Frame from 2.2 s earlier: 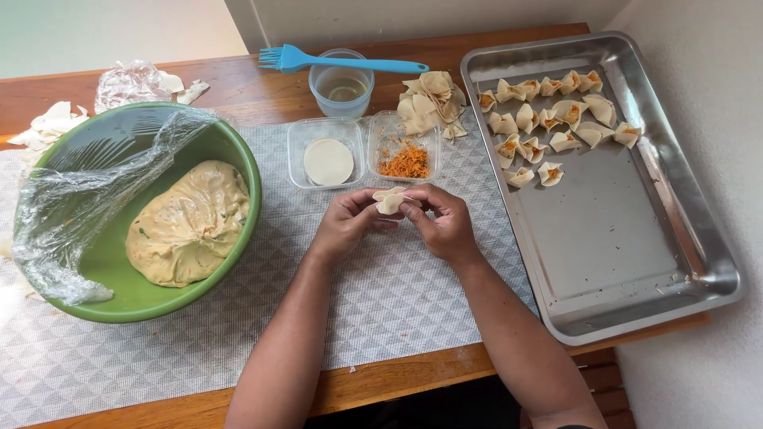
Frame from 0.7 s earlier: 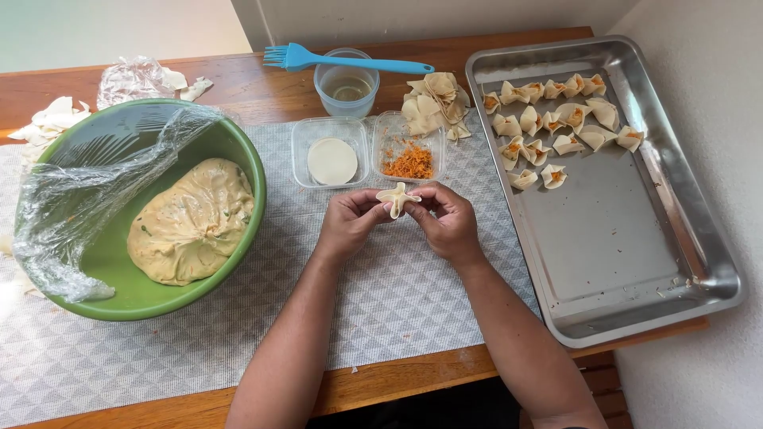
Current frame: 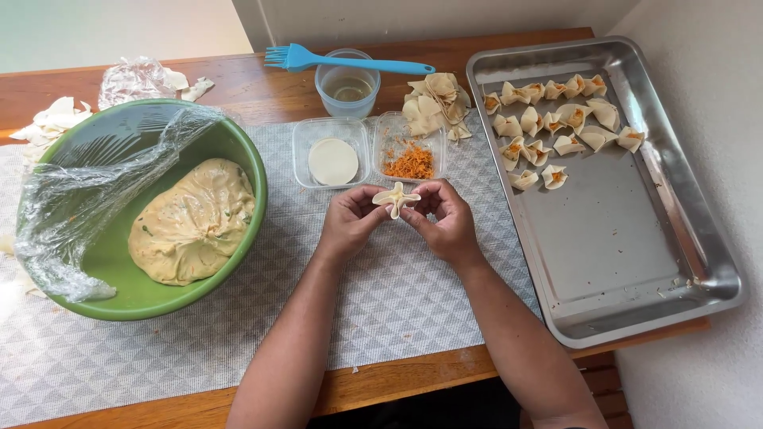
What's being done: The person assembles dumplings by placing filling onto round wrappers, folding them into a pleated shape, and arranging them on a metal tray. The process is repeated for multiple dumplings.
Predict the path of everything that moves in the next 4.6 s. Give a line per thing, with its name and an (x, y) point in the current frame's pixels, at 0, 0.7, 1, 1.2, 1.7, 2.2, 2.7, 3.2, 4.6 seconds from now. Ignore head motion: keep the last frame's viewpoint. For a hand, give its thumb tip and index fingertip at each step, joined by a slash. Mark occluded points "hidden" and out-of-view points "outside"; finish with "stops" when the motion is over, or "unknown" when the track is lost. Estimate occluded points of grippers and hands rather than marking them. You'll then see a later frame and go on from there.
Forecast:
right hand: (400, 214)/(413, 198) (400, 214)/(405, 202) (399, 211)/(403, 201) (398, 215)/(404, 199) (402, 211)/(407, 199) (402, 213)/(407, 203) (403, 213)/(413, 176) (396, 219)/(401, 196) (408, 204)/(411, 193)

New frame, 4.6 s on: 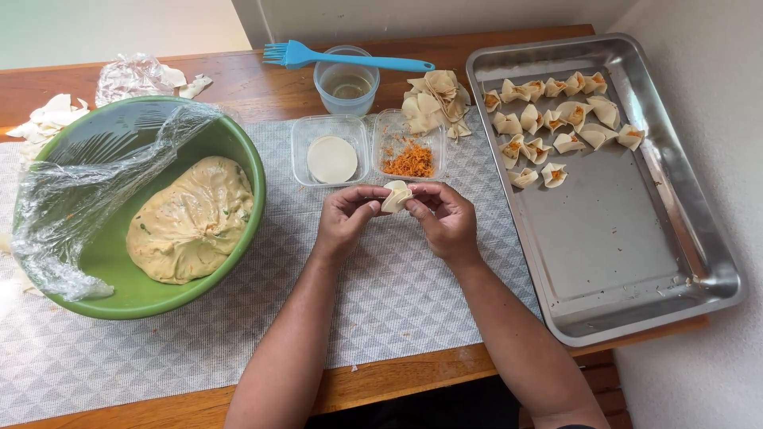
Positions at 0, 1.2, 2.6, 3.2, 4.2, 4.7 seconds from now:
left hand: (382, 203)/(387, 192) (395, 209)/(386, 198) stops

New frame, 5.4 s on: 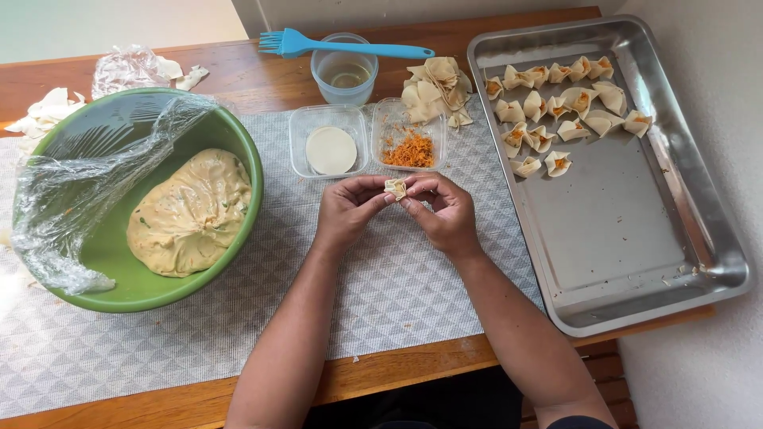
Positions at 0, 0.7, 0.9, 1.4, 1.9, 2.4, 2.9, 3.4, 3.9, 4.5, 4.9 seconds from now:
pleated dumpling: (396, 188) (397, 189) (397, 189) (396, 189) (396, 189) (397, 188) (395, 191) (395, 193) (402, 191) (408, 197) (409, 202)
left hand: (398, 198)/(391, 180) (397, 200)/(393, 183) (398, 197)/(393, 181) (398, 197)/(393, 182) (397, 199)/(392, 184) (397, 198)/(393, 183) (395, 202)/(391, 185) (396, 202)/(391, 184) (396, 200)/(395, 179) (396, 202)/(399, 185) (382, 203)/(395, 181)
right hand: (401, 201)/(409, 197) (403, 200)/(409, 191) (403, 199)/(408, 191) (402, 199)/(407, 191) (403, 199)/(407, 191) (399, 202)/(406, 189) (403, 199)/(405, 189) (403, 198)/(406, 191) (400, 200)/(405, 182) (405, 203)/(399, 188) (406, 211)/(402, 182)

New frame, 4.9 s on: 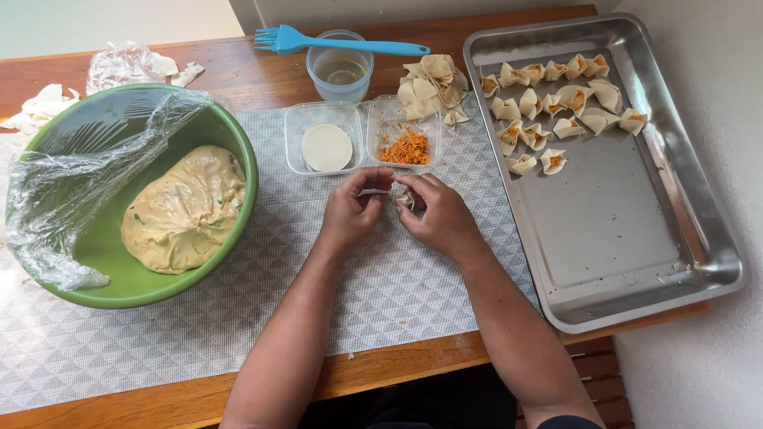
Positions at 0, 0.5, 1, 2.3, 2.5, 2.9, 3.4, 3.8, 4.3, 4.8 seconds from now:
right hand: (401, 208)/(397, 180) (414, 220)/(401, 180) (414, 165)/(413, 161) (410, 141)/(410, 151) (407, 144)/(409, 154) (407, 148)/(409, 155) (406, 138)/(409, 145) (409, 146)/(407, 152) (408, 193)/(405, 194) (411, 194)/(408, 191)

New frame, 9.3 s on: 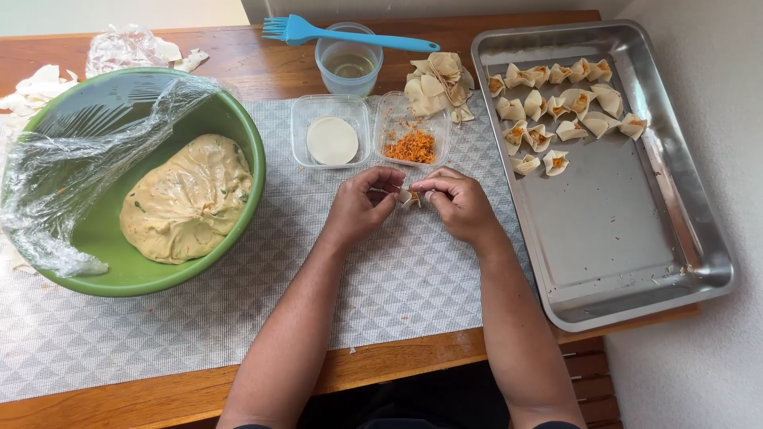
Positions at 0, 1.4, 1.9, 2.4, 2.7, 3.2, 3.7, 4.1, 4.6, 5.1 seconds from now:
pleated dumpling: (409, 198) (409, 198) (409, 198) (411, 194) (410, 195) (409, 197) (411, 200) (456, 212) (592, 154) (580, 152)
left hand: (398, 201)/(404, 182) (397, 202)/(402, 182) (397, 201)/(403, 181) (406, 214)/(410, 180) (405, 211)/(410, 183) (396, 201)/(403, 176) (395, 200)/(405, 175) (389, 197)/(401, 179) (395, 194)/(404, 177) (396, 194)/(404, 176)
right hand: (429, 194)/(412, 188) (418, 191)/(410, 174) (427, 196)/(412, 180) (435, 200)/(416, 176) (422, 207)/(412, 180) (413, 208)/(405, 182) (404, 208)/(396, 189) (450, 220)/(440, 208) (584, 158)/(582, 149) (576, 164)/(578, 141)

